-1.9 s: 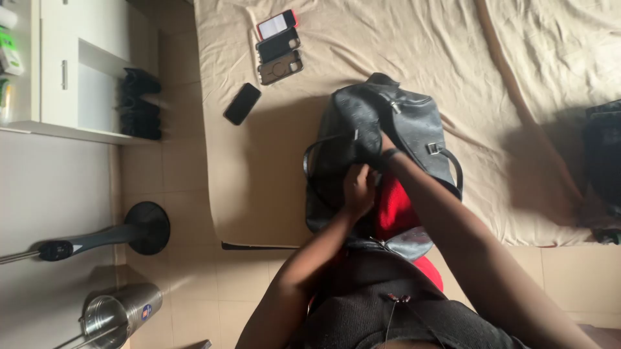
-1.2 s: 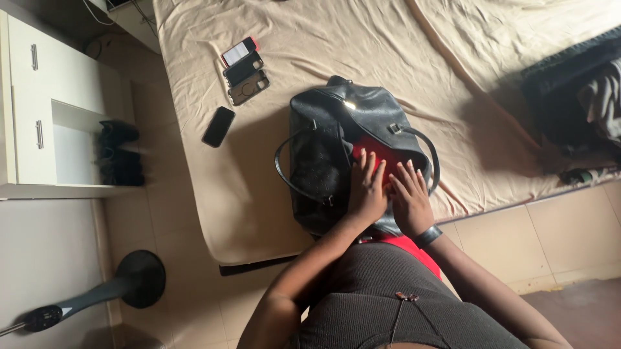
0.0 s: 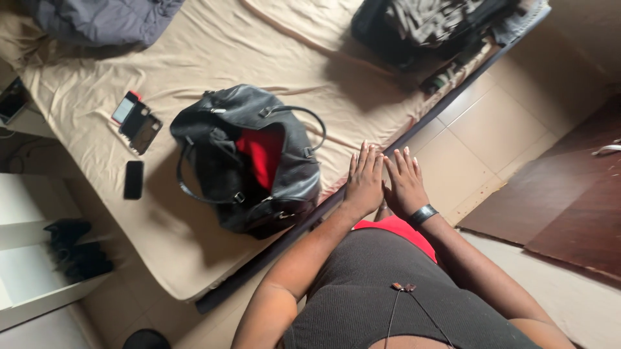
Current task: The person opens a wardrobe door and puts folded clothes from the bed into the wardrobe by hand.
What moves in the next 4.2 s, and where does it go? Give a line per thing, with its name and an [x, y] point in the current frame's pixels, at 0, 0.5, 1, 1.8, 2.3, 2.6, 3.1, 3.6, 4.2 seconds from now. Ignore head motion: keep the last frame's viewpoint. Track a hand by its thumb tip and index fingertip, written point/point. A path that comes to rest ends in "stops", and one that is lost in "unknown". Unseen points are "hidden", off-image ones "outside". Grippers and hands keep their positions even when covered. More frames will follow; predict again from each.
left hand: [383, 181]/[379, 153] [422, 135]/[420, 110] [483, 76]/[487, 48] outside outside outside outside outside outside
right hand: [383, 185]/[386, 156] [422, 139]/[427, 112] [481, 81]/[493, 51] outside outside outside outside outside outside

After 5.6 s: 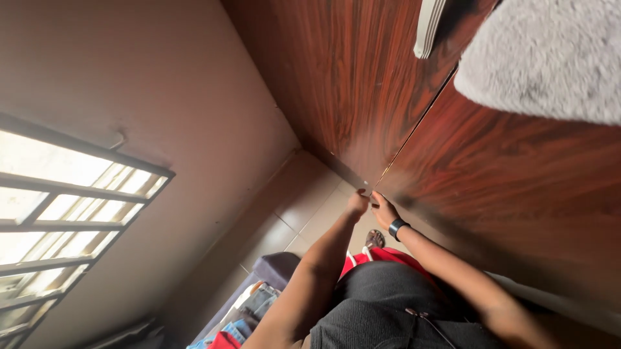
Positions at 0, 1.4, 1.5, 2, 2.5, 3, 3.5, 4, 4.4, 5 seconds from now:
left wooden wardrobe door: [344, 68] [365, 80] [356, 71] [217, 173] [187, 186] [172, 173] stops
right wooden wardrobe door: [519, 184] [519, 184] [519, 184] [519, 184] [519, 184] [519, 184] [519, 184] [599, 206] outside outside
left hand: [369, 194]/[366, 184] [352, 203]/[355, 194] [350, 219]/[344, 203] [281, 281]/[275, 276] [221, 259]/[200, 263] [277, 235]/[252, 222] [414, 209]/[408, 186] [454, 214]/[451, 190] [466, 247]/[470, 238] outside
right hand: [371, 205]/[371, 187] [366, 227]/[368, 228] [355, 232]/[353, 226] [316, 281]/[298, 261] [307, 278]/[291, 255] [298, 260]/[282, 240] [416, 223]/[418, 199] [440, 230]/[444, 205] [469, 265]/[474, 261] [474, 345]/[475, 330]

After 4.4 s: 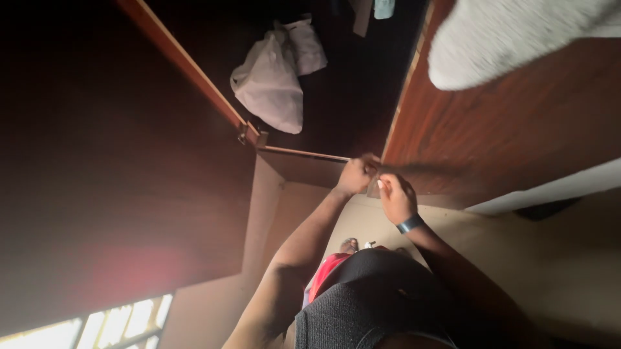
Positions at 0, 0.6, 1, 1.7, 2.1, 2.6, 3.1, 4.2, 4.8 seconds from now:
right wooden wardrobe door: [505, 111] [579, 181] [592, 231] [591, 191] [563, 182] stops
left hand: [377, 170]/[380, 163] [447, 261]/[443, 247] [490, 303]/[498, 300] [451, 226]/[458, 208] [403, 173]/[399, 147] [374, 165]/[360, 140] [327, 227]/[297, 210] outside outside
right hand: [380, 183]/[383, 179] [425, 260]/[425, 249] [466, 296]/[468, 288] [541, 249]/[556, 246] [406, 177]/[413, 156] [375, 166]/[373, 138] [330, 226]/[309, 207] outside outside

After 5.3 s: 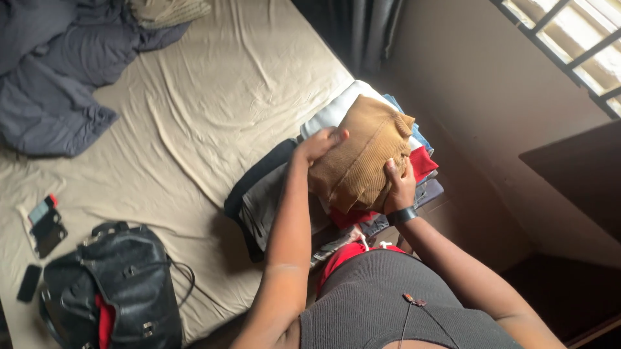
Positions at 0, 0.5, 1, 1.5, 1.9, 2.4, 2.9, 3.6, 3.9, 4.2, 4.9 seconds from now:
folded tan garment: [361, 155] [375, 165] [462, 203] [564, 298] [612, 343] outside outside outside outside outside outside
left hand: [346, 135]/[343, 137] [358, 149]/[366, 125] [478, 189]/[483, 168] [607, 289]/[599, 275] outside outside outside outside outside outside outside
right hand: [392, 161]/[393, 149] [422, 167]/[415, 139] [527, 231]/[514, 209] outside/[602, 328] outside outside outside outside outside outside outside

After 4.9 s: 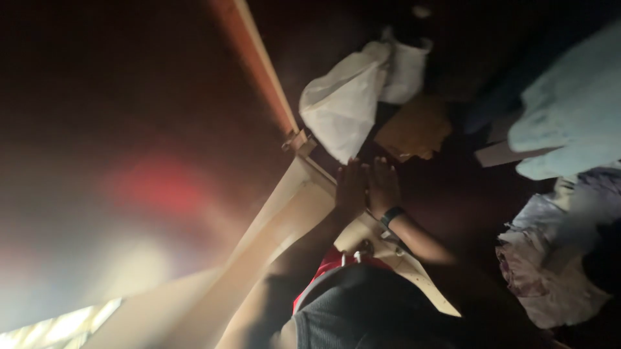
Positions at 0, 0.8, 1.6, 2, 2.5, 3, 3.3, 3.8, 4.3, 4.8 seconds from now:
folded white sweatshirt with red trim: outside outside outside outside outside outside outside outside [315, 257] [378, 198]
left hand: [367, 191]/[364, 164] outside outside outside outside outside outside outside [226, 323]/[232, 286] [320, 214]/[326, 209]
right hand: [367, 188]/[368, 163] outside outside outside outside outside outside outside [326, 324]/[319, 314] [386, 238]/[378, 225]

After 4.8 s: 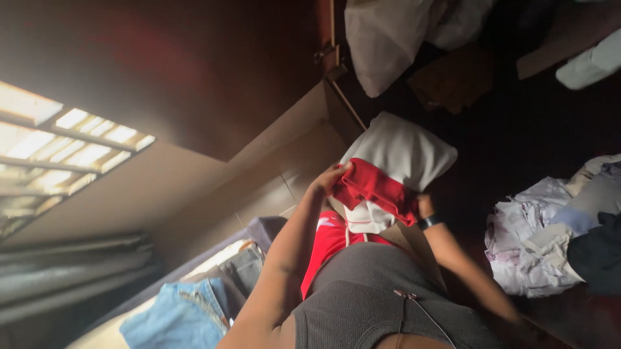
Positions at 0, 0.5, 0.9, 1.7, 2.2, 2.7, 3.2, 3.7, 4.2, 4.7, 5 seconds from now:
folded white sweatshirt with red trim: [393, 170] [427, 128] [409, 134] [412, 120] stops
folded blue denim shorts: [180, 315] [180, 315] [180, 315] [180, 315] [180, 315] [180, 315] [216, 289] [229, 304] [238, 301] [344, 227] [377, 201]
left hand: [349, 165]/[351, 166] [406, 113]/[407, 113] [392, 138]/[396, 116] [356, 170]/[346, 141] [277, 288]/[246, 276] outside outside outside outside [292, 285]/[285, 256] [339, 215]/[329, 193]
right hand: [411, 186]/[402, 177] [441, 130]/[452, 113] [415, 145]/[426, 121] [380, 164]/[379, 136] [281, 282]/[264, 264] outside outside/[215, 327] outside/[218, 334] outside/[229, 342] [362, 285]/[361, 256] [403, 243]/[410, 219]

